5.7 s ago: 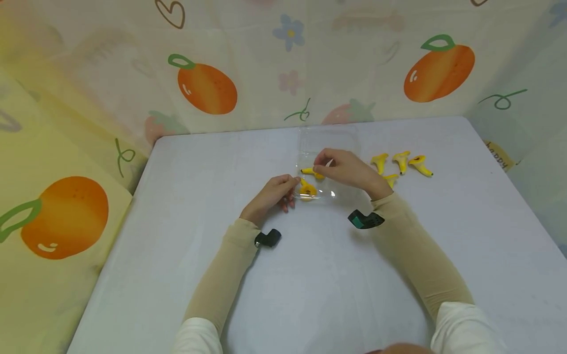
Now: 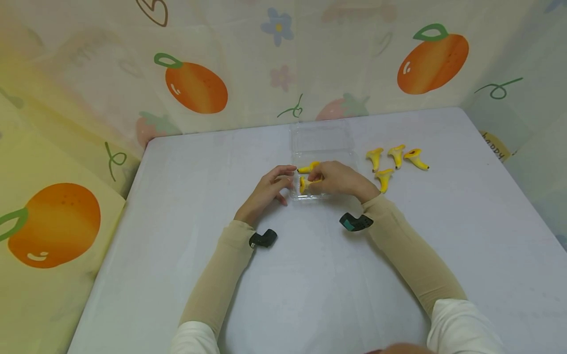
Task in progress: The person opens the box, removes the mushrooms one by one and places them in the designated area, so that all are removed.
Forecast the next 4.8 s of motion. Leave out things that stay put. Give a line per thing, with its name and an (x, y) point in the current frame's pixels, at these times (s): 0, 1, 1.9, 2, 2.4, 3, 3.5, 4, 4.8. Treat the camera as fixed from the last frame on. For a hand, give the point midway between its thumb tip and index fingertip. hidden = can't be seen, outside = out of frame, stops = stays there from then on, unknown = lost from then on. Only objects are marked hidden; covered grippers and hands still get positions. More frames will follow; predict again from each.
yellow toy mushroom: (307, 184) (308, 178) (315, 172) (317, 168) (322, 164) (332, 163) (338, 163) (347, 161) (363, 161)
right hand: (304, 186) (305, 182) (313, 174) (314, 171) (318, 167) (327, 166) (334, 166) (343, 164) (358, 163)

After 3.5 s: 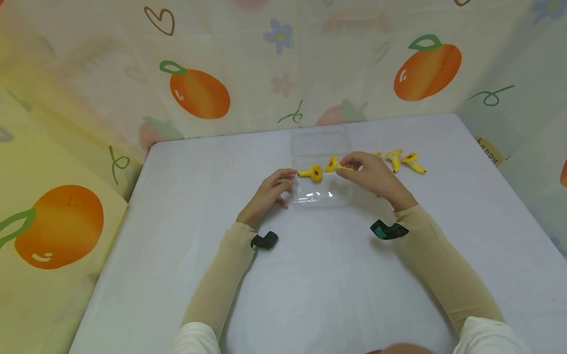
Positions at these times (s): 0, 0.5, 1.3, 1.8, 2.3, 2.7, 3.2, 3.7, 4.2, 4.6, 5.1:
yellow toy mushroom: (338, 166) (347, 165) (362, 164) (370, 163) (378, 163) (386, 162) (392, 162) (395, 166) (397, 168) (399, 169) (405, 169)
right hand: (333, 169) (343, 168) (357, 167) (365, 167) (375, 166) (381, 167) (387, 168) (390, 171) (392, 172) (394, 173) (400, 173)

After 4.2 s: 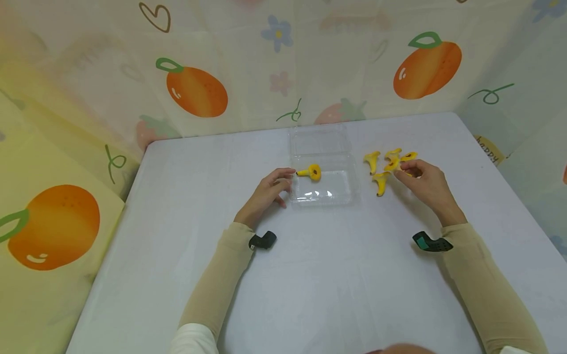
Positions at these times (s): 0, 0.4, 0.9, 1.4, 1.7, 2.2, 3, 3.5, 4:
yellow toy mushroom: (396, 167) (398, 168) (404, 168) (404, 169) (403, 171) (402, 174) (401, 178) stops
right hand: (391, 171) (393, 172) (399, 172) (399, 174) (399, 175) (397, 179) stops

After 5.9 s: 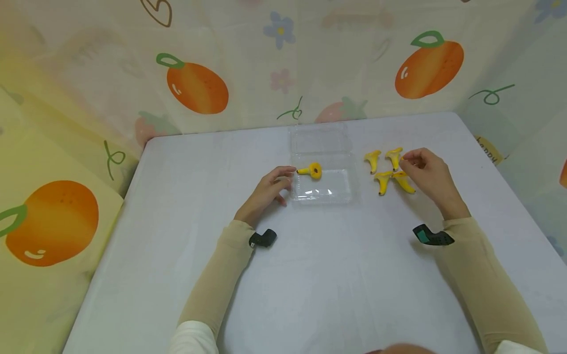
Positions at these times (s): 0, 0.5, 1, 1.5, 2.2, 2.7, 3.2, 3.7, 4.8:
right hand: (395, 160) (385, 155) (367, 151) (350, 148) (333, 149) (322, 151) (316, 153) (312, 158) (308, 167)

